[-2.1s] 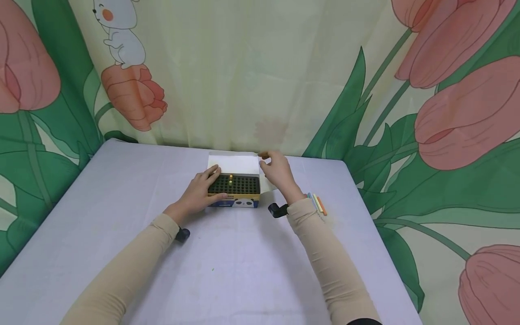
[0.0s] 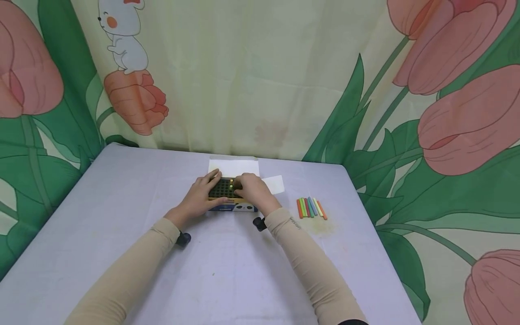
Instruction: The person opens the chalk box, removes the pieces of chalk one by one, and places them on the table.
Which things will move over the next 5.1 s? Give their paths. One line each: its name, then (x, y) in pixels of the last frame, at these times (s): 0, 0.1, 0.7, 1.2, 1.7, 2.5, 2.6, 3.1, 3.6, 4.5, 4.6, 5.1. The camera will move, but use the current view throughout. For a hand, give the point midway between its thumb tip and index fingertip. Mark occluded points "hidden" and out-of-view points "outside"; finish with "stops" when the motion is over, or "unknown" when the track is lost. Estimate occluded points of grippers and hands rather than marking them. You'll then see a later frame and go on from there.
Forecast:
light green chalk stick: (231, 188) (231, 188) (230, 188) (230, 186) (232, 180) (269, 176) (276, 178) (292, 198) (294, 210) stops
right hand: (235, 190) (234, 190) (232, 187) (231, 183) (235, 173) (273, 163) (281, 163) (293, 187) (295, 202) (298, 201) (297, 195) (271, 156)

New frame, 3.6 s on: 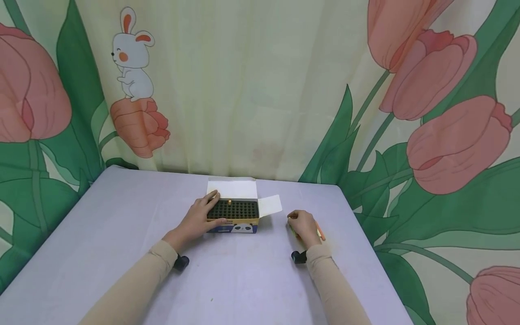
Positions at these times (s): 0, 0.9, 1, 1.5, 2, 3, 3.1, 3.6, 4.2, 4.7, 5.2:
right hand: (292, 220) (294, 219) (294, 213) (269, 176) (230, 199) (230, 203) (230, 203) (231, 202) (232, 197) (234, 194) (236, 190)

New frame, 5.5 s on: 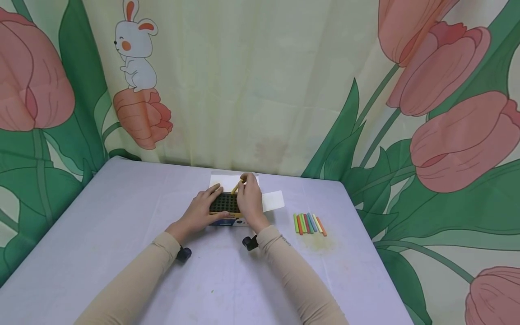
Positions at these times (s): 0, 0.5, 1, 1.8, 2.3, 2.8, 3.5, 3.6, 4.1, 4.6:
yellow chalk stick: (236, 187) (244, 183) (252, 183) (274, 183) (286, 185) (293, 195) (291, 211) (291, 212) (291, 218) (292, 222)
right hand: (242, 179) (248, 174) (254, 173) (277, 173) (290, 176) (297, 186) (293, 202) (293, 204) (293, 208) (294, 213)

